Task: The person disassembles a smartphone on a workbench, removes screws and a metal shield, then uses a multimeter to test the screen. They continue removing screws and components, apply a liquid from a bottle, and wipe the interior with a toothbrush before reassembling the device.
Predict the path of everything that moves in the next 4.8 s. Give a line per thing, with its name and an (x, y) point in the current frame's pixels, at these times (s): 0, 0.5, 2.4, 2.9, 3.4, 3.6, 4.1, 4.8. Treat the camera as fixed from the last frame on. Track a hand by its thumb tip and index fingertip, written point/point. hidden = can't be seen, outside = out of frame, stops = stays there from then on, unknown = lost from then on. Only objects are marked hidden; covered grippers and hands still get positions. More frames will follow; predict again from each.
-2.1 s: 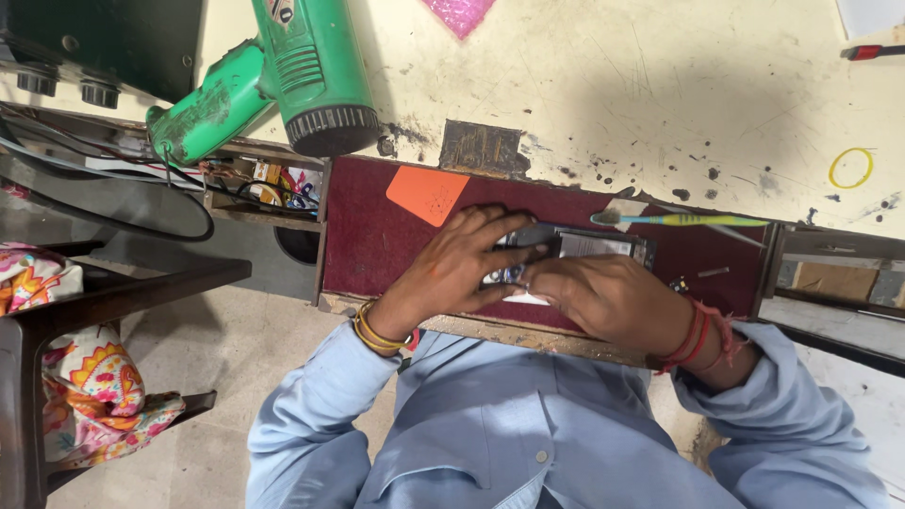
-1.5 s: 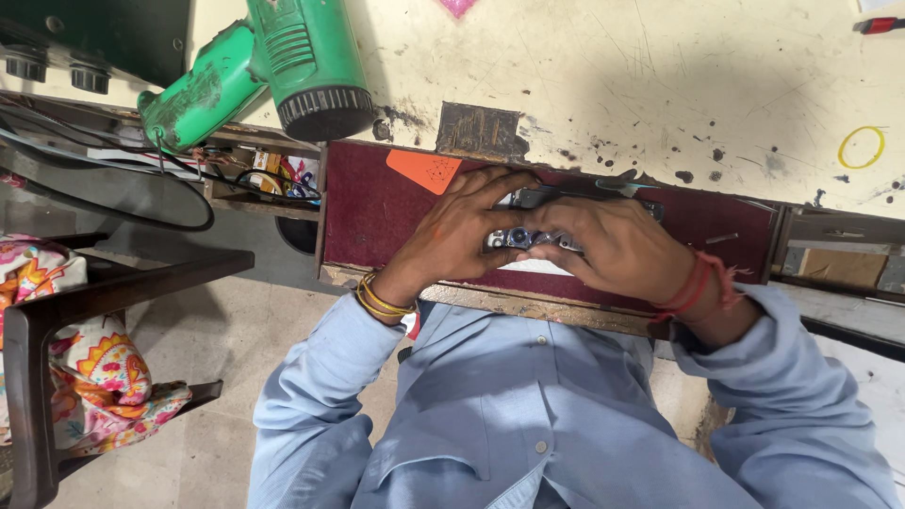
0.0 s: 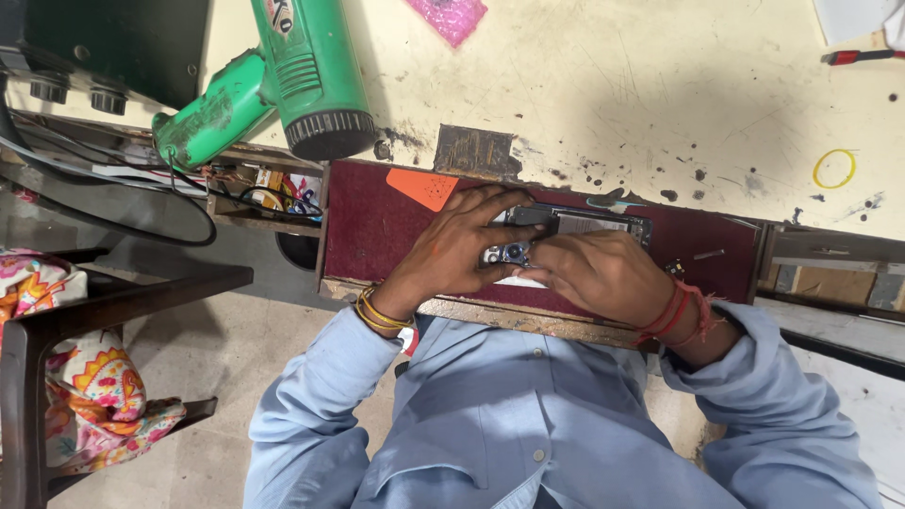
silver precision screwdriver: hidden hidden (604, 206) (629, 204) (654, 202) (665, 201) (601, 217) (574, 221)
right hand: (535, 280)/(543, 252) (533, 275)/(536, 243) (581, 221)/(583, 195) unknown

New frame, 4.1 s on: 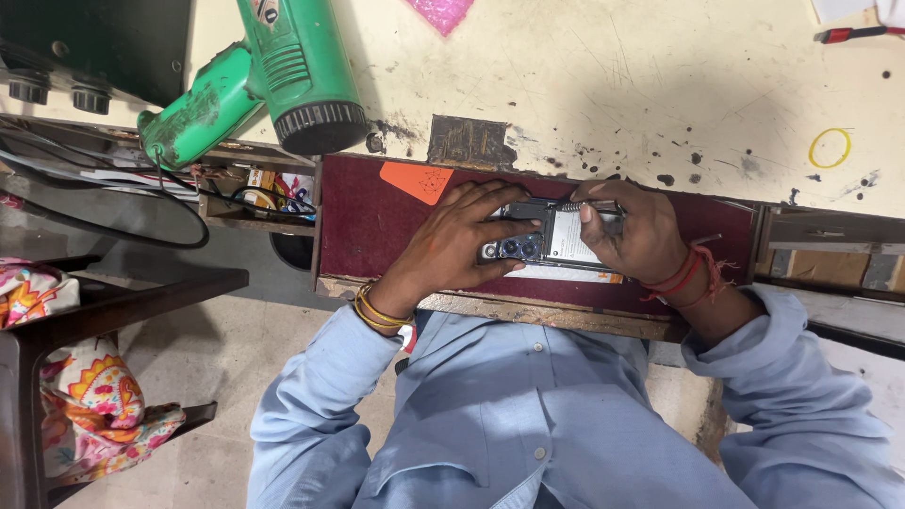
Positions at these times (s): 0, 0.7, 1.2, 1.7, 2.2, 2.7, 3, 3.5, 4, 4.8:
silver precision screwdriver: (597, 206) (570, 210) (563, 205) (565, 203) (569, 207) (558, 208) (556, 206) (564, 204) (563, 206) (561, 211)
right hand: (583, 211)/(596, 189) (552, 221)/(561, 192) (553, 219)/(561, 193) (556, 219)/(563, 190) (558, 223)/(563, 196) (548, 224)/(558, 196) (547, 223)/(558, 194) (556, 218)/(561, 192) (559, 220)/(564, 196) (557, 224)/(565, 199)

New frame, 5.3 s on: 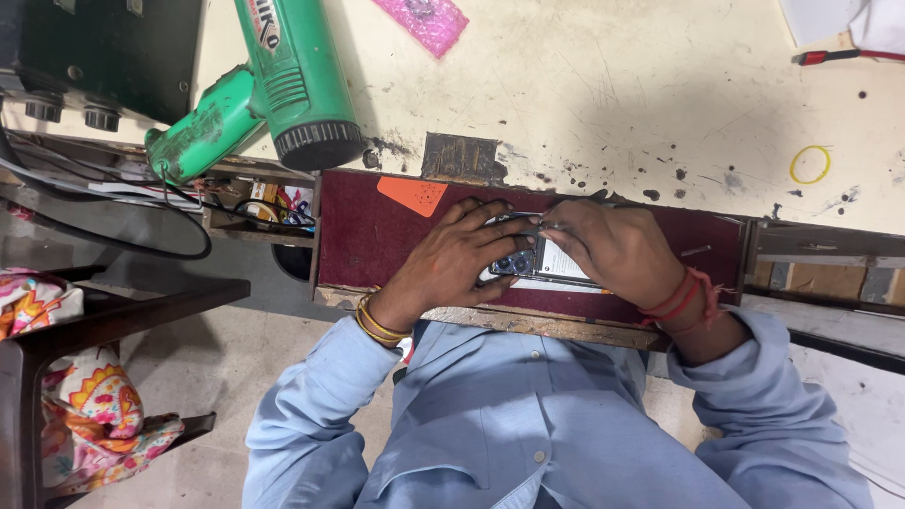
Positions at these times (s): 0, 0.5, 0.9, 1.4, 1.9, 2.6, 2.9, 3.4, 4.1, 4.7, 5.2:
blue-edged smartphone with open back: (557, 252) (554, 251) (552, 251) (554, 247) (547, 243) (528, 244) (531, 241) (537, 241) (527, 246) (498, 237) (503, 234)
silver precision screwdriver: (554, 225) (556, 223) (552, 224) (637, 122) (639, 112) stops
red multi-head charging cable: (854, 54) (854, 54) (854, 54) (854, 54) (854, 54) (854, 54) (854, 54) (854, 54) (854, 54) (854, 54) outside
left hand: (505, 287)/(524, 241) (506, 284)/(524, 239) (504, 285)/(522, 241) (510, 281)/(523, 209) (509, 274)/(516, 218) (445, 228)/(553, 201) (449, 214)/(573, 215) (460, 206)/(578, 214) (454, 209)/(564, 220) (413, 202)/(532, 219) (423, 202)/(539, 213)
right hand: (546, 240)/(555, 214) (546, 238)/(556, 212) (543, 235)/(558, 213) (618, 133)/(635, 66) (556, 284)/(554, 246) (558, 257)/(541, 249) (557, 255)/(541, 250) (567, 259)/(550, 234) (564, 265)/(550, 228) (891, 190)/(902, 180) outside

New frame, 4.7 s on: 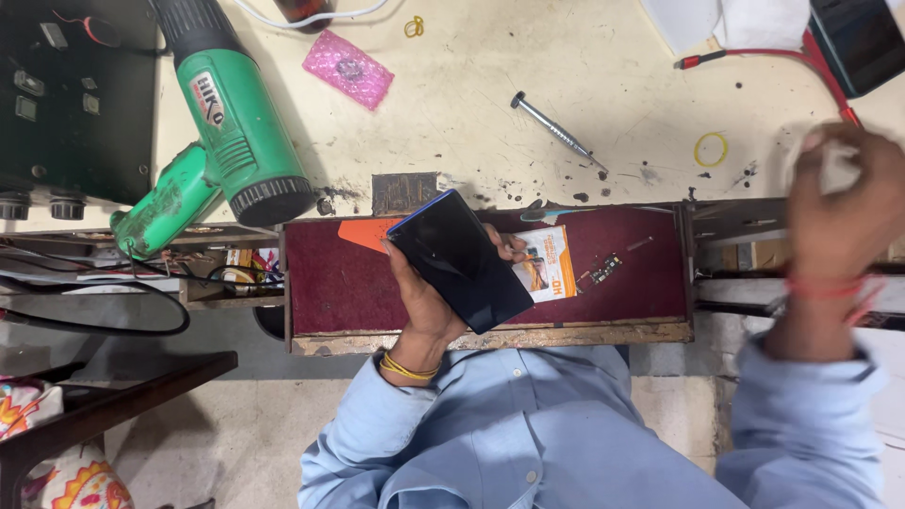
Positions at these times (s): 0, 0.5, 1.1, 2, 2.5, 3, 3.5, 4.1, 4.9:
blue-edged smartphone with open back: (461, 262) (466, 259) (465, 268) (475, 228) (477, 213) (448, 208) (443, 213) (467, 214) (457, 215)
red multi-head charging cable: (830, 82) (842, 143) (796, 91) (723, 264) (707, 252) (703, 241) (711, 245) (714, 246) (699, 240)
left hand: (376, 242)/(489, 240) (385, 240)/(495, 233) (382, 247)/(494, 237) (377, 224)/(493, 197) (372, 208)/(485, 172) (346, 209)/(452, 167) (340, 215)/(449, 174) (369, 208)/(457, 165) (358, 227)/(459, 175)
right hand: (800, 163)/(806, 153) (848, 155)/(836, 160) (792, 114)/(804, 91) (602, 301)/(590, 275) (583, 291)/(569, 267) (568, 278)/(555, 234) (573, 306)/(577, 287) (577, 278)/(578, 266) (550, 266)/(546, 255)

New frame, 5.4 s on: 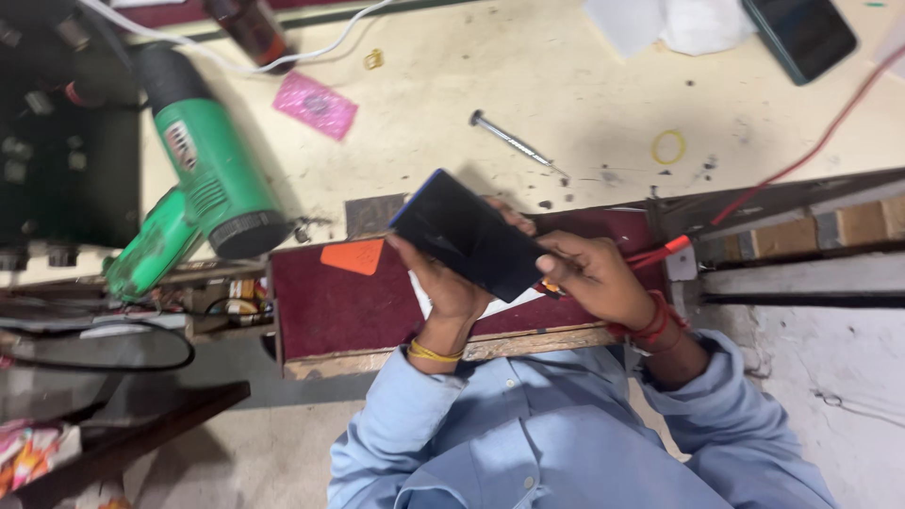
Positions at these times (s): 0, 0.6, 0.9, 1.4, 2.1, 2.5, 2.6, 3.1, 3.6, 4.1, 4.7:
blue-edged smartphone with open back: (471, 236) (499, 226) (507, 223) (503, 233) (495, 239) (494, 239) (493, 238) (492, 239) (490, 239) (489, 239) (497, 236)
left hand: (383, 240)/(491, 203) (417, 219)/(528, 184) (422, 212)/(539, 181) (423, 225)/(533, 190) (414, 229)/(524, 194) (413, 229)/(520, 195) (413, 228)/(520, 194) (412, 229)/(517, 194) (411, 230)/(513, 194) (411, 231)/(510, 194) (415, 227)/(526, 192)
right hand: (542, 263)/(532, 251) (570, 247)/(548, 253) (573, 246)/(558, 260) (572, 253)/(550, 262) (565, 257)/(542, 265) (562, 257)/(537, 263) (561, 257)/(536, 263) (561, 257)/(540, 268) (559, 256)/(537, 268) (559, 256)/(534, 266) (565, 255)/(543, 265)

